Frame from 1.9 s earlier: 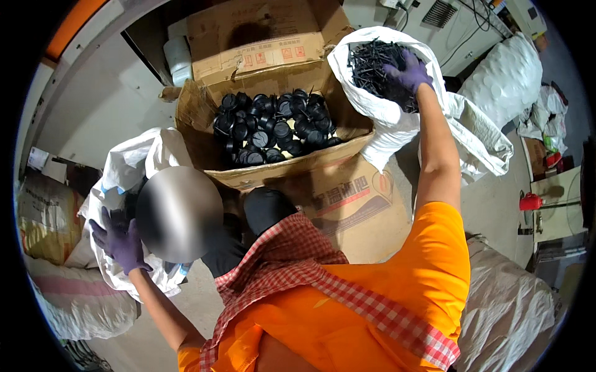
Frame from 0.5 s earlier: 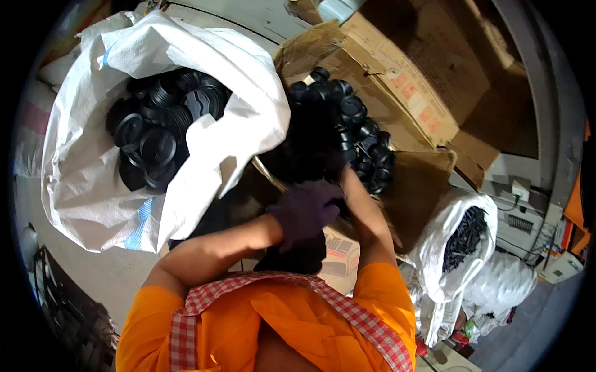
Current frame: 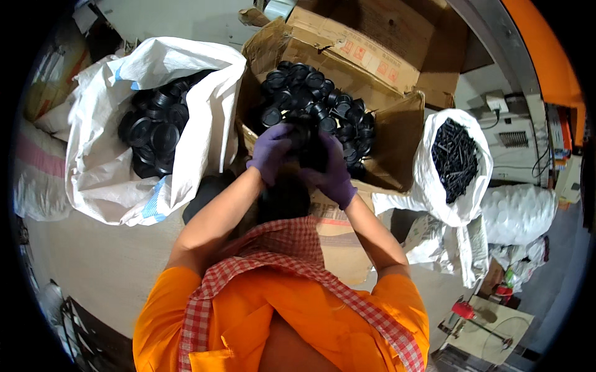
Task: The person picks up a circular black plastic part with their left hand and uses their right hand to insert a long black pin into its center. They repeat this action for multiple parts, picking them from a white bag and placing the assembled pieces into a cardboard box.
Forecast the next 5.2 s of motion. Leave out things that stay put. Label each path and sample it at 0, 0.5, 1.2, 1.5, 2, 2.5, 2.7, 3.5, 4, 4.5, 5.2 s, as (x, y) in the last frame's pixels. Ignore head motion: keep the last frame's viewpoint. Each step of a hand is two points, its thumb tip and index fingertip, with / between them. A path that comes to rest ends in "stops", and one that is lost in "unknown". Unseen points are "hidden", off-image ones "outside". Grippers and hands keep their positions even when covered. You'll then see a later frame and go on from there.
round black plastic cap: (296, 136) (252, 187) (252, 201) (135, 132) hidden hidden hidden hidden hidden hidden hidden
pair of joined black caps: (312, 149) (406, 73) hidden hidden hidden hidden hidden hidden hidden hidden hidden
round black plastic cap: hidden hidden hidden hidden hidden (272, 123) (233, 150) (233, 169) (234, 183) (246, 135) hidden
round black plastic cap: hidden hidden hidden hidden hidden (309, 153) (281, 162) hidden hidden (264, 122) hidden
left hand: (296, 140)/(299, 129) (255, 195)/(262, 179) (243, 193)/(248, 166) (135, 141)/(106, 110) (226, 192)/(230, 173) (271, 145)/(272, 124) (240, 158)/(244, 154) (239, 213)/(240, 193) (256, 208)/(259, 180) (254, 150)/(256, 113) (249, 184)/(256, 159)
right hand: (303, 167)/(319, 137) (277, 197)/(283, 193) (266, 152)/(255, 140) (301, 118)/(302, 118) (288, 128)/(290, 120) (324, 158)/(320, 137) (281, 188)/(292, 155) (259, 215)/(254, 200) (264, 179)/(260, 159) (308, 91)/(307, 84) (278, 116)/(277, 110)

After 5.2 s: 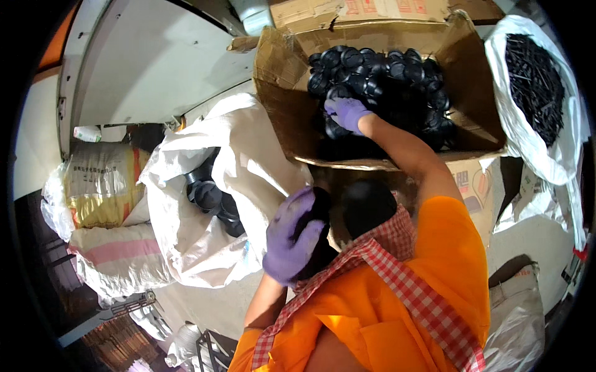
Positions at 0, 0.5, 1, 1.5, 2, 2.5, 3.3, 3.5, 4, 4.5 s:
round black plastic cap: hidden hidden hidden hidden hidden (321, 156) (218, 260) (222, 259) hidden hidden
round black plastic cap: hidden hidden hidden hidden hidden (348, 124) (332, 233) (308, 239) (267, 252) hidden
left hand: (315, 225)/(312, 199) (341, 190)/(340, 176) (353, 181)/(353, 168) (354, 184)/(354, 171) (356, 188)/(354, 173) (325, 159)/(309, 140) (329, 242)/(331, 225) (332, 246)/(329, 236) (271, 241)/(248, 222) (255, 242)/(247, 230)
right hand: (333, 116)/(330, 111) (364, 116)/(363, 111) (334, 131)/(325, 127) (348, 129)/(349, 127) (344, 137)/(336, 131) (352, 152)/(351, 139) (355, 250)/(359, 240) (365, 281)/(346, 276) (357, 93)/(350, 84) (390, 78)/(393, 73)

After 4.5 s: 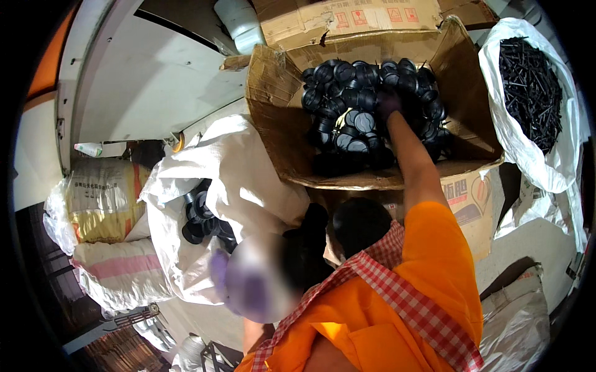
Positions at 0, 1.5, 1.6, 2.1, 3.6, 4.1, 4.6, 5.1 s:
round black plastic cap: hidden (307, 251) (305, 257) (295, 311) hidden hidden hidden hidden
round black plastic cap: hidden hidden hidden hidden (279, 224) (289, 279) (308, 314) (294, 258)
round black plastic cap: hidden hidden hidden hidden (348, 196) (332, 280) (383, 299) (303, 246)
bunch of black plastic pins: hidden (341, 236) (337, 246) (328, 314) hidden (334, 278) (363, 290) (286, 216)
left hand: (250, 268)/(240, 258) (307, 254)/(305, 234) (308, 260)/(302, 241) (314, 313)/(303, 305) (293, 255)/(268, 213) (310, 291)/(305, 274) (291, 310)/(275, 290) (293, 268)/(273, 245)
right hand: (371, 93)/(374, 87) (336, 247)/(325, 228) (336, 255)/(329, 236) (303, 333)/(291, 325) (356, 186)/(350, 172) (327, 282)/(311, 263) (362, 316)/(362, 307) (278, 204)/(267, 199)

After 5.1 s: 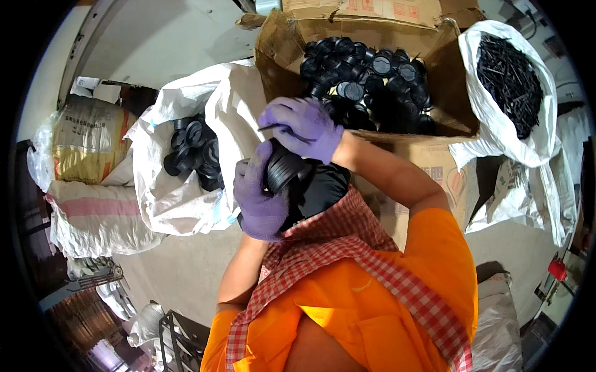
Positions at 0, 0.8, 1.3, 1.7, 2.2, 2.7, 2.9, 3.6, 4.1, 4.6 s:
round black plastic cap: hidden hidden (276, 170) (222, 225) (252, 170) hidden hidden hidden hidden hidden
round black plastic cap: hidden hidden hidden (329, 220) (274, 182) hidden hidden hidden hidden hidden
round black plastic cap: hidden hidden hidden hidden hidden hidden hidden (263, 157) (275, 234) (297, 228)
round black plastic cap: hidden hidden hidden hidden hidden hidden hidden (309, 121) (344, 239) (309, 210)
bunch of black plastic pins: (284, 130) (310, 154) (328, 171) (312, 199) (283, 107) (306, 115) (316, 119) (354, 134) (312, 208) (323, 169)
left hand: (277, 184)/(266, 150) (250, 187)/(244, 170) (274, 171)/(282, 152) (245, 224)/(251, 198) (262, 187)/(256, 163) (213, 170)/(182, 155) (211, 173)/(190, 154) (266, 157)/(249, 135) (267, 232)/(266, 203) (294, 229)/(293, 203)
right hand: (281, 116)/(271, 109) (318, 99)/(325, 98) (311, 172)/(300, 149) (309, 237)/(301, 238) (281, 94)/(274, 90) (325, 116)/(323, 115) (315, 117)/(316, 113) (331, 148)/(320, 136) (310, 251)/(309, 236) (289, 186)/(283, 180)

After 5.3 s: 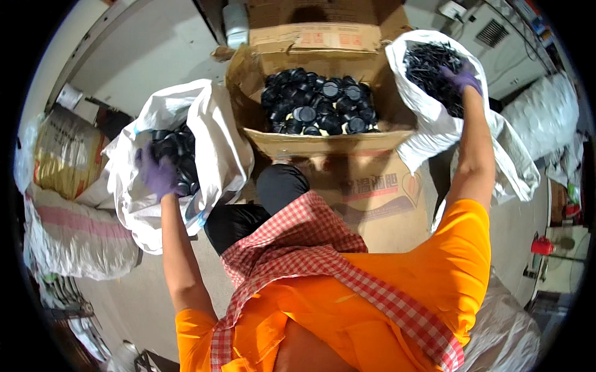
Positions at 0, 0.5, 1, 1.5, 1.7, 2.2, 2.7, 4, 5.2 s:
round black plastic cap: hidden hidden hidden hidden hidden (245, 155) (254, 198) hidden hidden
right hand: (447, 63)/(465, 53) (320, 77)/(316, 69) (285, 85)/(274, 78) (294, 138)/(290, 133) (295, 122)/(293, 109) (269, 146)/(264, 131) (266, 201)/(272, 187) (295, 120)/(287, 105) (273, 193)/(270, 183)

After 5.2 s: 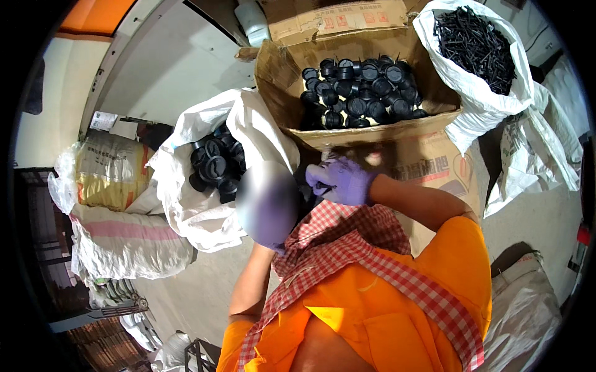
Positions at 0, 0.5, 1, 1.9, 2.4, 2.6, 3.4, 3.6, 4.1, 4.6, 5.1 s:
round black plastic cap: (284, 197) (271, 184) (255, 168) hidden hidden hidden hidden hidden hidden hidden hidden
round black plastic cap: hidden hidden hidden (334, 117) (297, 206) (299, 208) (296, 175) (267, 161) hidden hidden hidden
round black plastic cap: hidden hidden hidden hidden (325, 158) (320, 161) (317, 180) (286, 172) hidden hidden hidden
round black plastic cap: hidden hidden hidden hidden hidden hidden hidden hidden hidden (286, 166) (258, 188)
bunch of black plastic pins: (321, 189) (330, 140) (336, 114) (342, 86) (311, 188) (312, 191) (297, 145) (300, 147) (309, 152) (320, 157) (292, 168)
left hand: (292, 196)/(290, 180) (292, 196)/(281, 170) (246, 176)/(237, 149) (248, 175)/(234, 161) (290, 202)/(295, 171) (291, 211)/(294, 183) (296, 176)/(288, 153) (277, 174)/(269, 148) (218, 179)/(186, 166) (285, 161)/(284, 148) (257, 195)/(241, 167)
right hand: (318, 192)/(314, 181) (303, 174)/(298, 178) (289, 93)/(276, 90) (328, 92)/(325, 88) (316, 195)/(300, 181) (317, 202)/(306, 190) (286, 142)/(271, 137) (309, 106)/(294, 102) (374, 102)/(376, 102) (315, 162)/(308, 152) (287, 190)/(284, 172)

